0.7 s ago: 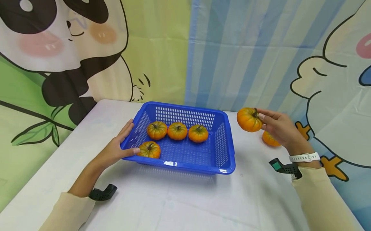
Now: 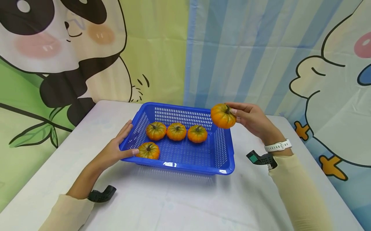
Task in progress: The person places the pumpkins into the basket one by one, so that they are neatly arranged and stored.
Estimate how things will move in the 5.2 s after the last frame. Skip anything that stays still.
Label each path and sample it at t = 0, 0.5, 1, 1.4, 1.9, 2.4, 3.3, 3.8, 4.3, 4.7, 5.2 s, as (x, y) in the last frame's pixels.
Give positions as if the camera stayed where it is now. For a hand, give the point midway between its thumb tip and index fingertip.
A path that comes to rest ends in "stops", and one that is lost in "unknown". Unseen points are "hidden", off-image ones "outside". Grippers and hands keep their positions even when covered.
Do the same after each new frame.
small orange pumpkin: (223, 116) (206, 118) (190, 124) (177, 133) (173, 140) (173, 147) (173, 152) (172, 154) stops
right hand: (227, 108) (208, 109) (190, 115) (177, 124) (170, 131) (168, 140) (167, 144) (170, 148) (170, 145) (171, 141) (176, 132)

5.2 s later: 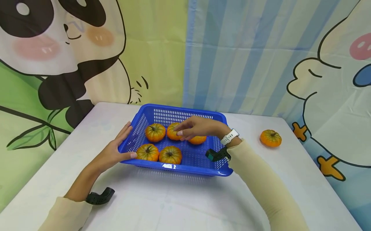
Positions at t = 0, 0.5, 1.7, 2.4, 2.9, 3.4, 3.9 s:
right hand: (175, 133) (197, 122) (255, 113) (277, 122) (284, 130) (280, 133) (277, 133)

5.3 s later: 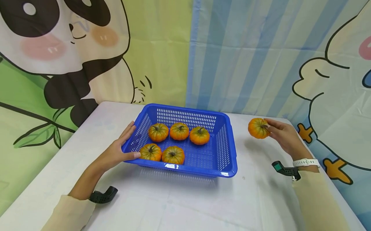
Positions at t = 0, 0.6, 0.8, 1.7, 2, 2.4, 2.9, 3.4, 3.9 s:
small orange pumpkin: (259, 128) (245, 126) (241, 126) (216, 137) (212, 138) (210, 141) (204, 144) (202, 153) hidden
right hand: (265, 123) (250, 119) (245, 119) (218, 129) (213, 130) (209, 133) (201, 136) (196, 145) unknown

